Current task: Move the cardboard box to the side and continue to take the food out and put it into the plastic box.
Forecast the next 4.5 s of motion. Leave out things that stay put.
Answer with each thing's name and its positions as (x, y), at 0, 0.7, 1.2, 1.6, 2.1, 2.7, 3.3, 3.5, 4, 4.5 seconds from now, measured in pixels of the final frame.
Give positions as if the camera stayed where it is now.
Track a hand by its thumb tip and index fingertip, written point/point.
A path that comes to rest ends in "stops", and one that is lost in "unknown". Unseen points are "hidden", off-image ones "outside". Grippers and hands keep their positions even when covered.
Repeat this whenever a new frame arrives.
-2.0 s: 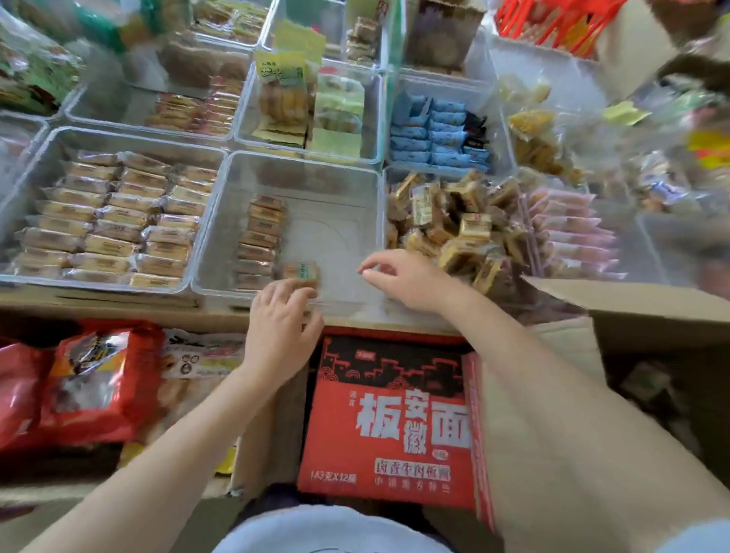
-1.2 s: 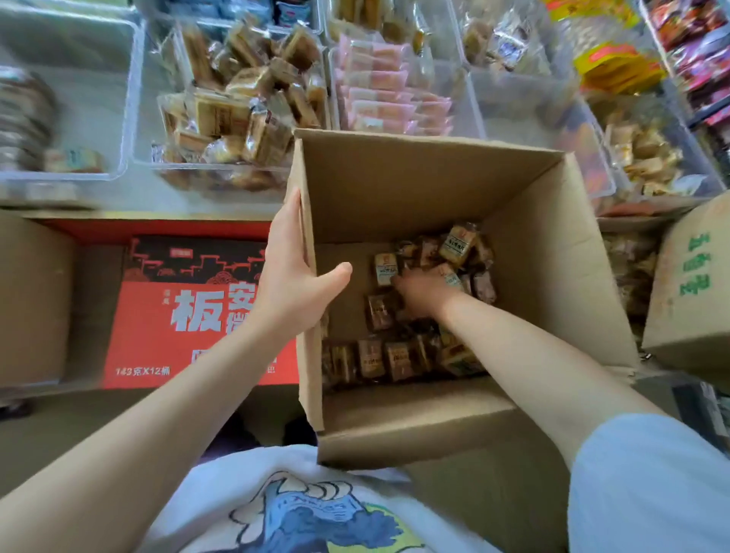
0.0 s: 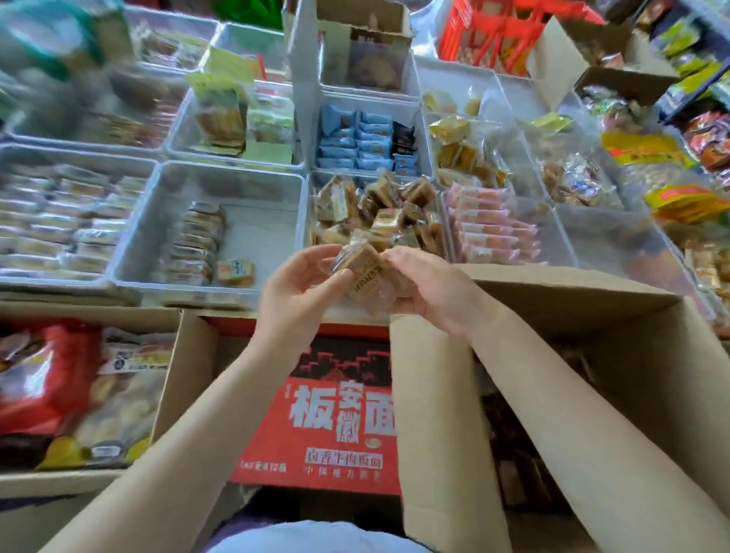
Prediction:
open brown cardboard box: (565, 410) (565, 410) (565, 410) (565, 410) (565, 410) (565, 410) (565, 410) (558, 437) (548, 418) (544, 414)
pair of wrapped brown cakes: (367, 274) (230, 290) (231, 293) (228, 290) (229, 290) (225, 290) (227, 283) stops
left hand: (355, 275)/(347, 251) (195, 287)/(196, 286) (218, 292)/(218, 282) (216, 282)/(219, 277) (217, 278)/(220, 264) (213, 273)/(213, 273) (333, 313)/(343, 313) (455, 366)/(447, 324) (491, 367)/(457, 313) (478, 364)/(458, 313)
right hand: (386, 253)/(366, 267) (228, 282)/(231, 273) (225, 276)/(239, 255) (231, 270)/(237, 259) (228, 267)/(237, 265) (215, 275)/(234, 267) (387, 233)/(380, 241) (520, 306)/(510, 314) (534, 405)/(524, 394) (503, 405)/(512, 374)

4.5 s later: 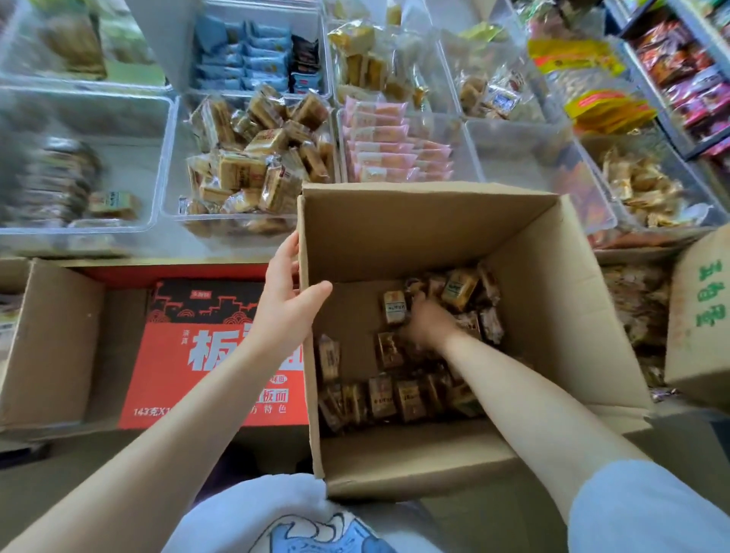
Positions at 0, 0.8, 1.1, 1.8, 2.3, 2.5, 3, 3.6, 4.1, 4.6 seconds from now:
open brown cardboard box: (456, 336) (439, 285) (439, 285) (439, 285) (439, 285) (439, 285) (470, 339) (467, 337) (466, 337) (475, 347)
wrapped brown cake: hidden (88, 194) (95, 176) (107, 219) (101, 212) stops
wrapped brown cake: hidden hidden hidden hidden hidden hidden hidden (376, 290) (348, 283) (356, 253)
left hand: (326, 278)/(305, 226) (42, 154)/(88, 182) (13, 201)/(36, 220) (30, 221)/(22, 240) (76, 225)/(96, 233) (214, 266)/(230, 258) (327, 283)/(305, 230) stops
right hand: (402, 329)/(416, 299) (91, 160)/(102, 183) (87, 177)/(102, 165) (97, 206)/(115, 207) (97, 155)/(104, 164) (260, 149)/(261, 163) (387, 297)/(383, 287) (385, 284)/(387, 282) (353, 298)/(368, 278) (357, 255)/(351, 256)

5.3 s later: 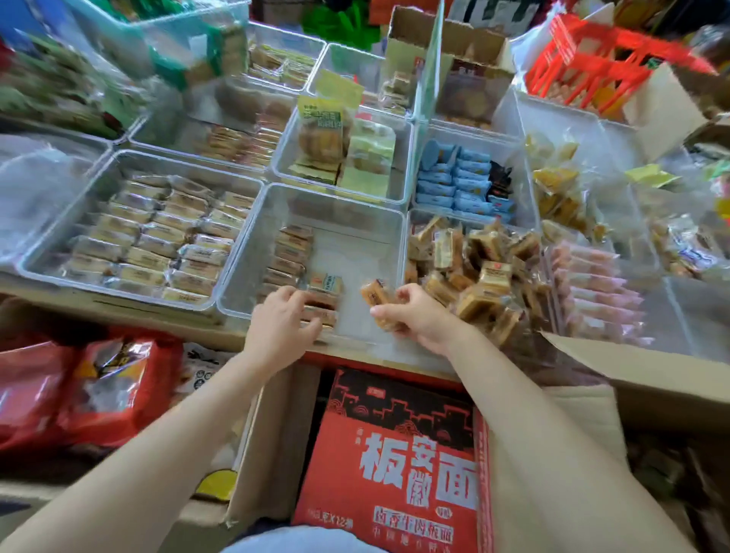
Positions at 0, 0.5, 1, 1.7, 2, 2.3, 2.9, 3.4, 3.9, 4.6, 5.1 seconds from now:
open brown cardboard box: (633, 450) (633, 450) (633, 450) (633, 450) (633, 450) (633, 450) (633, 450) (667, 531) (665, 506) (646, 476) (646, 476)
wrapped brown cake: (380, 303) (324, 257) (322, 289) stops
wrapped brown cake: hidden hidden hidden hidden hidden hidden hidden hidden hidden (652, 439) (355, 310)
left hand: (319, 318)/(310, 304) (292, 300)/(284, 290) (290, 302)/(285, 293) (320, 304)/(315, 290) (294, 298)/(288, 303) (295, 300)/(286, 312) (322, 312)/(321, 319) outside/(605, 452) outside/(610, 455) (724, 523)/(665, 434) (359, 323)/(359, 271)
right hand: (369, 313)/(387, 298) (333, 250)/(335, 263) (312, 275)/(330, 281) (322, 277)/(325, 269) (313, 279)/(321, 267) (311, 274)/(327, 269) (380, 259)/(369, 266) (654, 456)/(652, 477) (570, 525)/(537, 488) (710, 459)/(626, 419) (357, 325)/(351, 301)

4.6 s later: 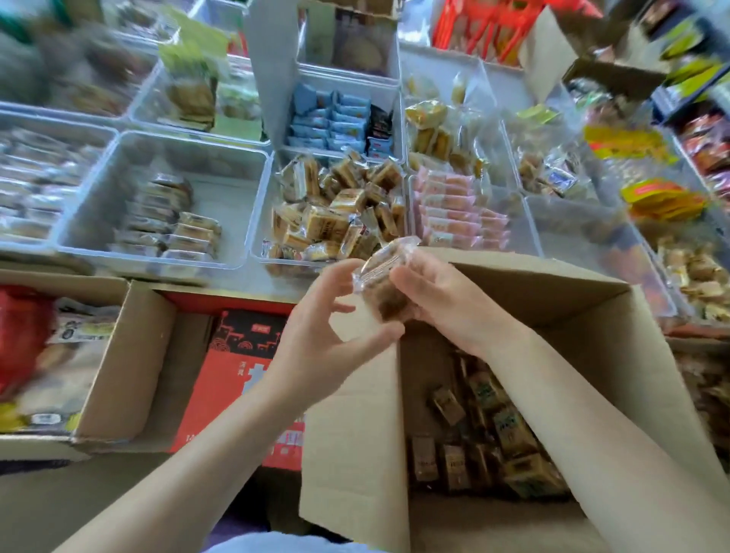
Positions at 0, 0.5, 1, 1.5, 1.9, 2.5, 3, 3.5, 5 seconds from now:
open brown cardboard box: (502, 399) (502, 399) (502, 399) (502, 399) (502, 399) (513, 414) (515, 407) (503, 408) (512, 375)
wrapped brown cake: (386, 283) (181, 229) (217, 204) (205, 213) stops
wrapped brown cake: (447, 405) (447, 405) (447, 405) (447, 405) (447, 405) (447, 405) (441, 380) (425, 267) (205, 201)
left hand: (401, 324)/(374, 267) (176, 236)/(174, 188) (189, 230)/(195, 216) (194, 231)/(193, 205) (200, 221)/(213, 205) (421, 350)/(389, 290) (414, 350)/(392, 291) (329, 268)/(335, 262) (152, 235)/(138, 241)
right hand: (385, 271)/(370, 272) (176, 239)/(175, 220) (224, 205)/(226, 196) (217, 223)/(206, 206) (217, 187)/(211, 193) (446, 330)/(446, 335) (427, 390)/(435, 352) (414, 229)/(420, 254) (192, 220)/(198, 225)

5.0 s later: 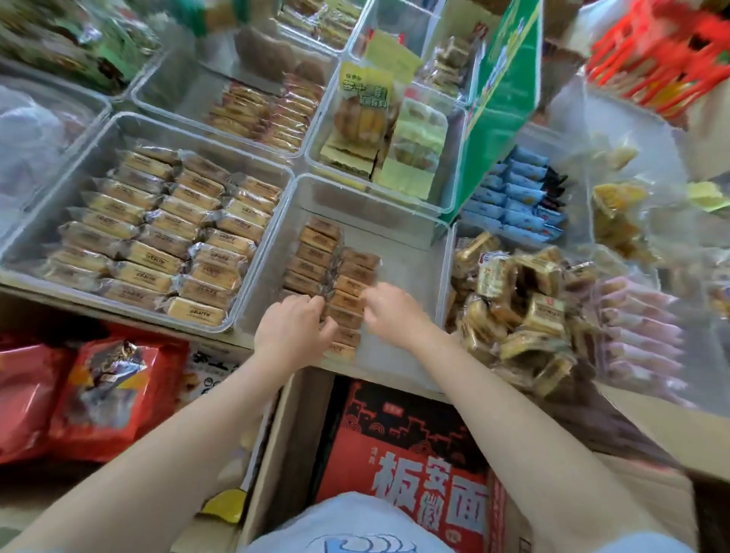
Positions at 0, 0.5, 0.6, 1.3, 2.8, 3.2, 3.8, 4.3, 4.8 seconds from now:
open brown cardboard box: (650, 479) (650, 479) outside outside (654, 427) (654, 427) (654, 427) (654, 427) outside
wrapped brown cake: hidden hidden hidden outside (376, 278) (362, 242) (369, 245) stops
left hand: (327, 319)/(311, 324) outside outside outside (365, 285)/(361, 257) (342, 287)/(335, 256) (336, 288)/(331, 273) outside/(597, 543) outside
right hand: (370, 306)/(367, 305) outside outside outside/(509, 526) (390, 284)/(382, 267) (377, 245)/(372, 238) (368, 276)/(368, 257) (722, 523)/(720, 549) outside

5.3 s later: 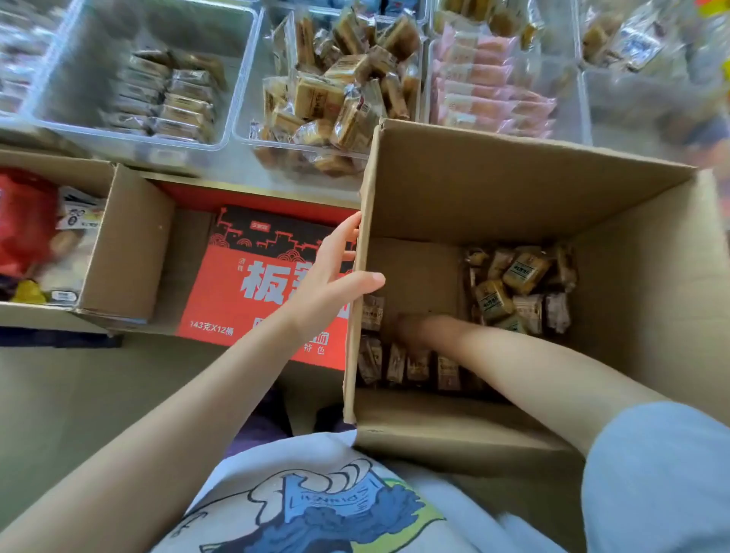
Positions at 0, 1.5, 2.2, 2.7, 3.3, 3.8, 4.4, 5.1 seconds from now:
open brown cardboard box: (530, 291) (487, 203) stops
wrapped brown cake: hidden (123, 43) (200, 19) (191, 41) (205, 63) (190, 125) (205, 158) (143, 107)
left hand: (384, 274)/(371, 212) (112, 24)/(127, 48) (202, 74)/(197, 60) (198, 84)/(195, 67) (198, 76)/(193, 47) (194, 120)/(204, 93) (180, 152)/(197, 104) (244, 145)/(264, 133)
right hand: (402, 356)/(386, 334) (122, 52)/(133, 46) (207, 34)/(221, 30) (209, 62)/(209, 42) (222, 78)/(223, 66) (207, 112)/(200, 118) (202, 150)/(210, 151) (240, 43)/(256, 70)

